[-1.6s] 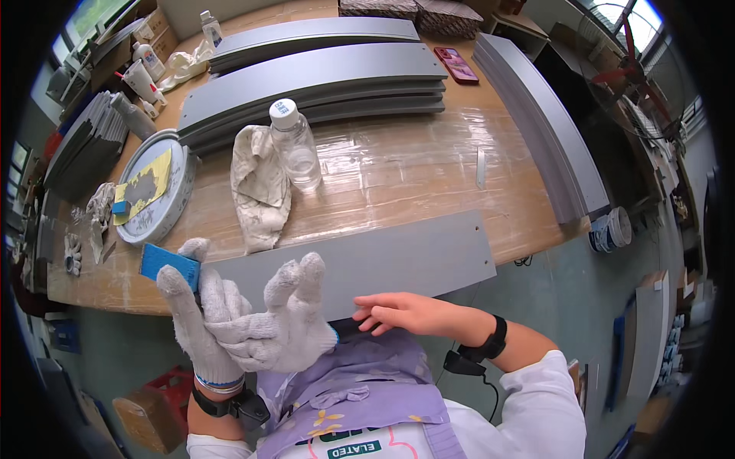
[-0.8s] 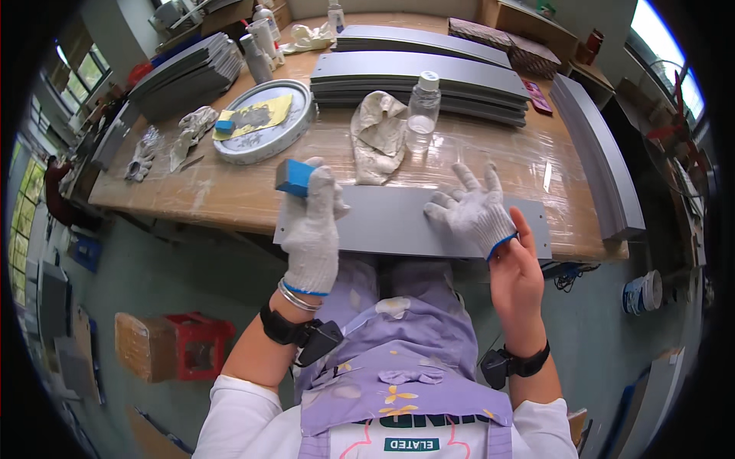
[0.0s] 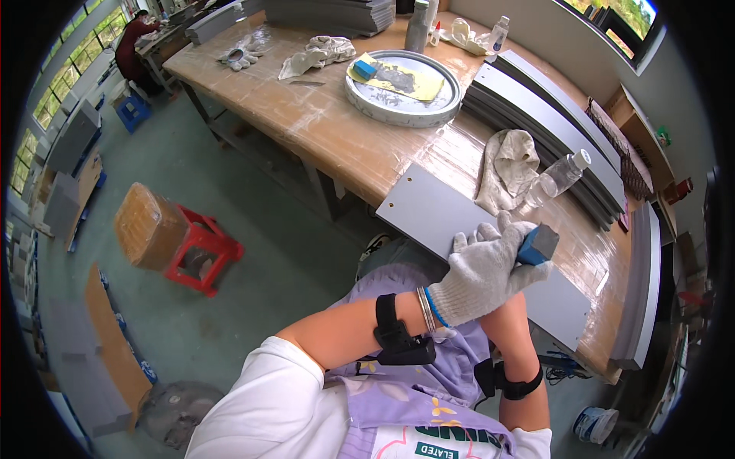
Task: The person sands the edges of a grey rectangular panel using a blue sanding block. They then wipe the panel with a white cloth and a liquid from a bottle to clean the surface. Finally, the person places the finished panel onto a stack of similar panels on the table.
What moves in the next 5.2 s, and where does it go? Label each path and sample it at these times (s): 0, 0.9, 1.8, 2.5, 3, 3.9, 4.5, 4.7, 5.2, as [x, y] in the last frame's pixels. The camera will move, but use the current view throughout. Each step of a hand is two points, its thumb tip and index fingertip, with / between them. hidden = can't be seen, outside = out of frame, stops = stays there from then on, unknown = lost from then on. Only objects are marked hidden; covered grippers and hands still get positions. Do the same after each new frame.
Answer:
blue sanding block: [537, 244] [538, 327] [543, 334] [542, 374] [543, 381] [547, 378] [544, 378] [565, 375] [585, 367]
grey rectangular panel: [471, 227] [471, 227] [471, 227] [464, 242] [446, 248] [450, 242] [443, 246] [425, 261] [404, 279]
left hand: [537, 267]/[520, 226] [536, 352]/[545, 317] [546, 357]/[562, 330] [498, 274]/[488, 286] [484, 278]/[482, 285] [489, 279]/[488, 290] [483, 273]/[482, 278] [473, 280]/[475, 281] [458, 285]/[460, 288]
right hand: [480, 292]/[477, 259] [574, 251]/[554, 208] [569, 330]/[557, 319] [552, 383]/[546, 366] [547, 388]/[548, 376] [547, 381]/[554, 373] [550, 383]/[549, 374] [570, 380]/[571, 368] [587, 370]/[597, 350]

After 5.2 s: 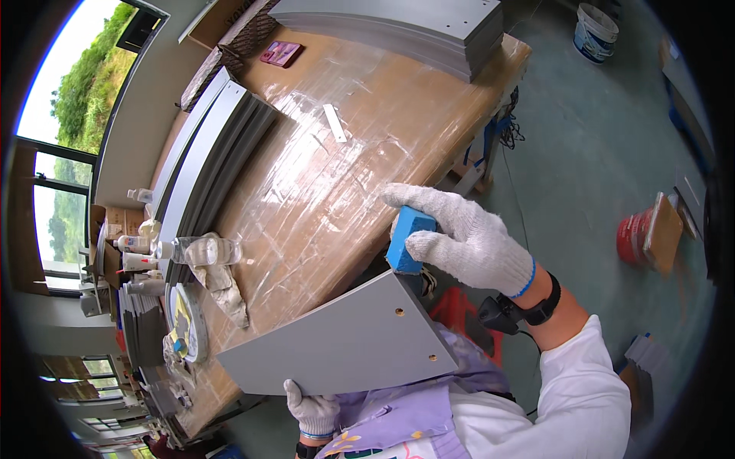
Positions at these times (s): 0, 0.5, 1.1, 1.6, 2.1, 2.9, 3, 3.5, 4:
blue sanding block: [409, 240] [412, 238] [408, 277] [414, 282] [416, 263] [363, 260] [337, 269] [204, 391] [218, 425]
grey rectangular panel: [339, 342] [340, 345] [338, 359] [345, 361] [348, 360] [279, 339] [272, 349] [244, 367] [240, 383]
left hand: [284, 377]/[296, 366] [287, 382]/[298, 368] [287, 388]/[299, 367] [291, 391]/[303, 368] [291, 393]/[301, 371] [289, 353]/[302, 338] [273, 367]/[279, 352] [247, 380]/[252, 365] [234, 383]/[239, 362]
right hand: [413, 241]/[392, 194] [411, 248]/[395, 190] [415, 286]/[379, 213] [421, 296]/[390, 215] [421, 281]/[395, 207] [346, 255]/[350, 224] [315, 265]/[323, 237] [204, 400]/[193, 377] [215, 421]/[218, 428]

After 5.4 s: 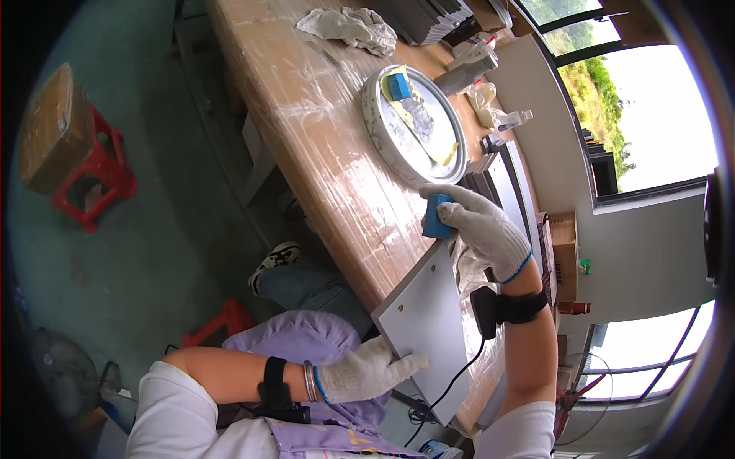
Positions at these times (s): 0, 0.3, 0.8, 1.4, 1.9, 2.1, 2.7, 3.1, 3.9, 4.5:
blue sanding block: [438, 216] [461, 223] [434, 301] [404, 224] [459, 339] [450, 310] [474, 372] [478, 388] [473, 385] [479, 387]
grey rectangular panel: [434, 333] [410, 321] [396, 309] [381, 314] [402, 331] [400, 338] [394, 347] [393, 349] [386, 347] [385, 342]
left hand: [425, 361]/[426, 347] [392, 340]/[391, 321] [373, 322]/[374, 312] [367, 328]/[369, 321] [366, 323]/[372, 322] [361, 317]/[368, 316] [354, 304]/[359, 306] [351, 301]/[356, 300] [354, 296]/[356, 295] [351, 294]/[355, 294]
right hand: [442, 208]/[428, 192] [468, 222]/[467, 197] [439, 302]/[442, 283] [397, 229]/[410, 208] [453, 339]/[466, 324] [443, 316]/[456, 299] [469, 374]/[481, 363] [476, 388]/[486, 381] stops

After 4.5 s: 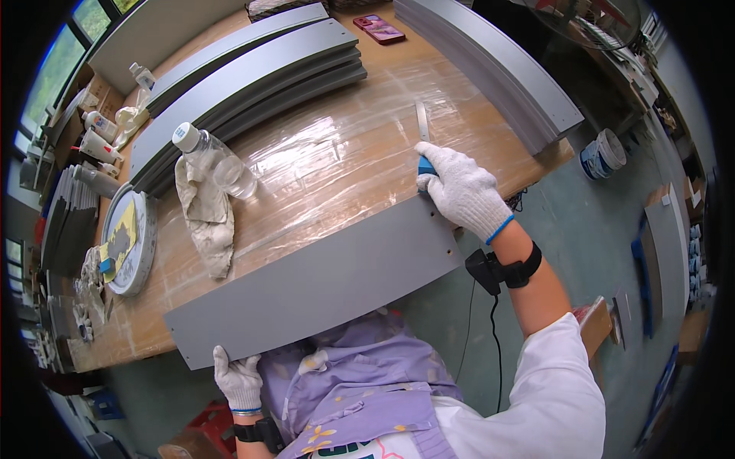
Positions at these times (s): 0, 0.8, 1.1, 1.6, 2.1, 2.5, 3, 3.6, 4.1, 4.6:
blue sanding block: [426, 170] [444, 183] [449, 183] [463, 215] [485, 276] [471, 266] [504, 250] [448, 264] [402, 287] [350, 318]
grey rectangular panel: [319, 281] [323, 278] [322, 276] [321, 276] [323, 276] [336, 268] [334, 270] [335, 264] [323, 272] [294, 286]
left hand: [214, 347]/[223, 336] [212, 345]/[219, 335] [210, 345]/[218, 335] [207, 346]/[216, 335] [206, 346]/[213, 336] [216, 342]/[225, 332] [218, 343]/[224, 334] [238, 335]/[245, 326] [198, 359]/[209, 338] [195, 363]/[209, 341]
right hand: [427, 176]/[425, 154] [446, 192]/[449, 163] [451, 188]/[451, 164] [465, 221]/[468, 193] [485, 282]/[486, 254] [460, 275]/[483, 253] [492, 253]/[517, 235] [436, 274]/[456, 249] [400, 294]/[402, 273] [358, 324]/[338, 314]

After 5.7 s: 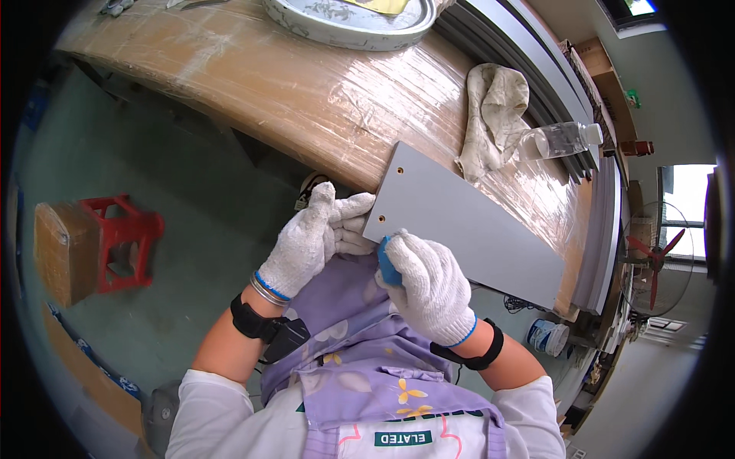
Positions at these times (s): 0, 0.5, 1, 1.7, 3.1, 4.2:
blue sanding block: [389, 260] [359, 253] [395, 264] [503, 299] [559, 300] [379, 14]
grey rectangular panel: [471, 227] [470, 227] [470, 224] [478, 241] [448, 226] [496, 247]
left hand: [327, 190]/[372, 203] [317, 182]/[370, 202] [307, 184]/[369, 206] [346, 211]/[346, 188] [337, 194]/[367, 148] [369, 210]/[405, 199]
right hand: [386, 281]/[391, 242] [374, 276]/[361, 229] [398, 279]/[396, 248] [491, 303]/[515, 293] [570, 307]/[567, 289] [529, 341]/[487, 318]

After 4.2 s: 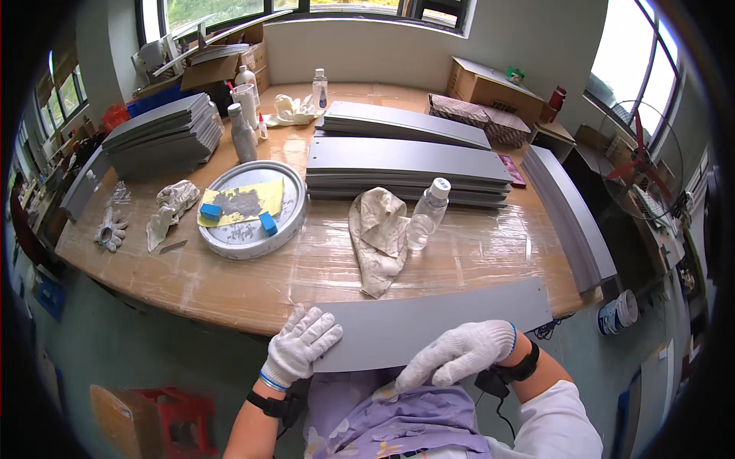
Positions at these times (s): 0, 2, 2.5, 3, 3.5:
grey rectangular panel: [423, 327] [580, 201] [571, 207] stops
grey rectangular panel: [410, 157] [410, 157] [410, 157] [412, 161] [394, 157]
left hand: [321, 348]/[338, 332] [320, 291]/[348, 291] [313, 253]/[335, 254] [318, 162]/[300, 162] [299, 131]/[304, 139]
right hand: [437, 385]/[406, 382] [612, 251]/[610, 249] [611, 266]/[600, 274] [513, 181]/[513, 188] [506, 180]/[502, 184]

